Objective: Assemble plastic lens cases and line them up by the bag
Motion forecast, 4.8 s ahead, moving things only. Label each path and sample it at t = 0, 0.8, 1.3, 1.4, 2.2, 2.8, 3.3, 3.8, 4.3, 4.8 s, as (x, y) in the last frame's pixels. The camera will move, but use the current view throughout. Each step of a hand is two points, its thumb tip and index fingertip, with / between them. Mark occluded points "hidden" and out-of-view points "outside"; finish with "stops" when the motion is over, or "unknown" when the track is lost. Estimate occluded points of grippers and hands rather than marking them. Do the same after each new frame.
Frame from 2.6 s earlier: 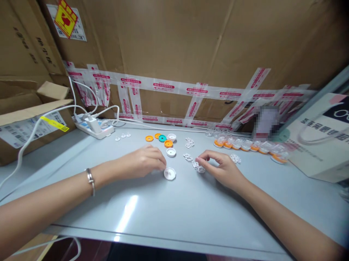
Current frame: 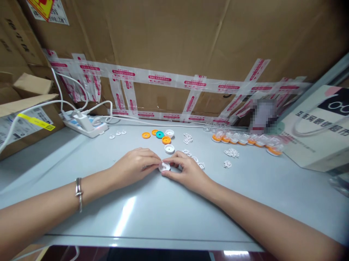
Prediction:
small white disc: hidden hidden hidden hidden hidden (133, 159) (146, 163) (162, 168) (163, 168) hidden
left hand: (158, 165)/(163, 167) (157, 170)/(169, 167) (157, 172)/(167, 170) (156, 173)/(167, 170) (137, 148)/(141, 147) (131, 162)/(133, 161) unknown
right hand: (163, 174)/(161, 163) (165, 171)/(165, 165) (164, 172)/(163, 170) (164, 172)/(163, 171) (164, 172)/(164, 172) (165, 174)/(166, 164) stops

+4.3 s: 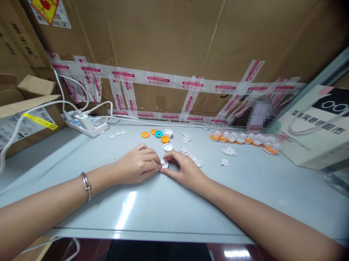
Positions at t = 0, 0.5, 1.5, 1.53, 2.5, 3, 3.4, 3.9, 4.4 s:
small white disc: hidden (133, 151) (163, 160) (163, 160) (161, 165) hidden hidden hidden hidden
left hand: (158, 167)/(161, 170) (134, 148)/(135, 148) (164, 161)/(163, 167) (164, 161)/(164, 166) (150, 167)/(160, 170) (149, 167)/(160, 170) (151, 164)/(159, 166) (156, 165)/(160, 159) (155, 148)/(162, 143)
right hand: (162, 170)/(163, 162) (162, 171)/(163, 162) (172, 167)/(163, 165) (172, 167)/(163, 165) (168, 167)/(162, 167) (167, 169)/(162, 170) (173, 157)/(169, 157) (176, 150)/(172, 148) (176, 153)/(173, 151)

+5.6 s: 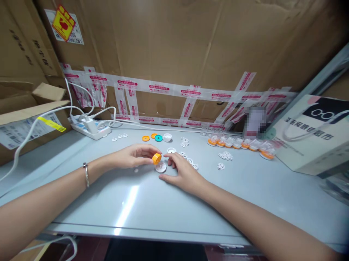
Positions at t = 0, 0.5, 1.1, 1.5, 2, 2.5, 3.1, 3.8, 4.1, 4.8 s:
white round case base: (161, 167) (162, 168) (162, 169) (161, 170) (162, 171) (162, 172) (161, 172) (160, 168) (162, 159) (170, 155)
orange round cap: (156, 158) (158, 163) (160, 166) (162, 166) (162, 168) (162, 168) (162, 168) (161, 164) (161, 156) (169, 153)
left hand: (154, 161)/(162, 155) (155, 165)/(164, 161) (156, 167)/(166, 164) (158, 168)/(169, 165) (157, 167)/(170, 169) (157, 167)/(170, 171) (158, 168)/(168, 172) (157, 170)/(163, 168) (158, 162)/(166, 158) (161, 157)/(172, 153)
right hand: (161, 177)/(163, 158) (162, 173)/(160, 164) (161, 174)/(160, 167) (161, 175)/(160, 167) (160, 175)/(162, 167) (162, 175)/(162, 168) (165, 175)/(162, 169) (162, 171)/(162, 166) (163, 162)/(160, 156) (174, 154)/(171, 151)

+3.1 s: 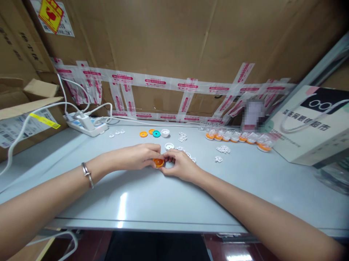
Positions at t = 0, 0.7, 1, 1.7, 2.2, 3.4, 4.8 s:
white round case base: (159, 166) (158, 162) (158, 153) (166, 148) (164, 150) hidden hidden
orange round cap: (159, 162) (158, 159) (157, 150) (164, 147) (162, 149) (156, 153) (153, 147)
white slotted plastic stem: hidden hidden hidden hidden hidden (219, 147) (154, 97)
left hand: (155, 162)/(165, 166) (154, 165)/(160, 162) (155, 156)/(162, 152) (158, 151)/(168, 147) (160, 154)/(167, 143) (155, 159)/(162, 146) (156, 111)/(158, 91)
right hand: (162, 169)/(159, 163) (159, 165)/(159, 160) (159, 155)/(156, 150) (170, 147)/(168, 145) (169, 147)/(165, 147) (219, 150)/(219, 148) (181, 130)/(180, 129)

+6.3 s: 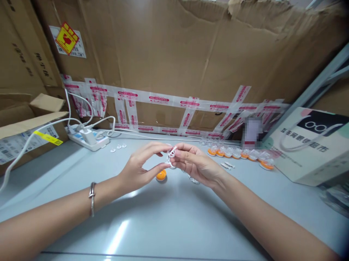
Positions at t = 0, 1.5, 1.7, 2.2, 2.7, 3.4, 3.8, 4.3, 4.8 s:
left hand: (168, 164)/(174, 148) (166, 164)/(175, 151) (165, 163)/(169, 144) (166, 163)/(172, 150) (167, 165)/(171, 150) (167, 164)/(170, 148) (167, 163)/(169, 149) (167, 167)/(170, 152) (167, 164)/(169, 153)
right hand: (176, 152)/(176, 151) (174, 150)/(174, 144) (173, 150)/(174, 143) (172, 153)/(172, 148) (168, 154)/(169, 151) (172, 152)/(170, 148) (171, 154)/(172, 148) (172, 156)/(172, 151) (168, 155)/(171, 153)

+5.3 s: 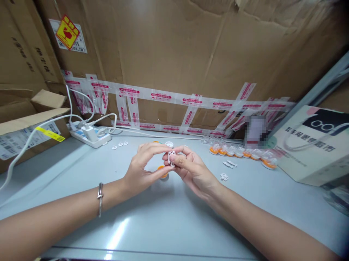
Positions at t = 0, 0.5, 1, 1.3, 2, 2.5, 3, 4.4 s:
white slotted plastic stem: (172, 159) (164, 148) (166, 151) (168, 151) (169, 155) stops
white perforated lens basket: (172, 156) (164, 146) (167, 150) (167, 150) (169, 153) stops
white perforated lens basket: hidden (186, 161) (186, 159) (180, 145) (171, 154) stops
left hand: (172, 168)/(172, 152) (166, 155)/(165, 140) (167, 159)/(168, 145) (169, 162)/(170, 144) (170, 162)/(173, 150) (169, 161)/(175, 148) (170, 162)/(174, 148) (170, 164)/(173, 149)
right hand: (171, 157)/(173, 153) (190, 147)/(193, 146) (187, 159)/(185, 157) (182, 146)/(179, 139) (174, 151)/(169, 147) (174, 152)/(170, 148) (174, 153)/(170, 147) (172, 153)/(169, 151)

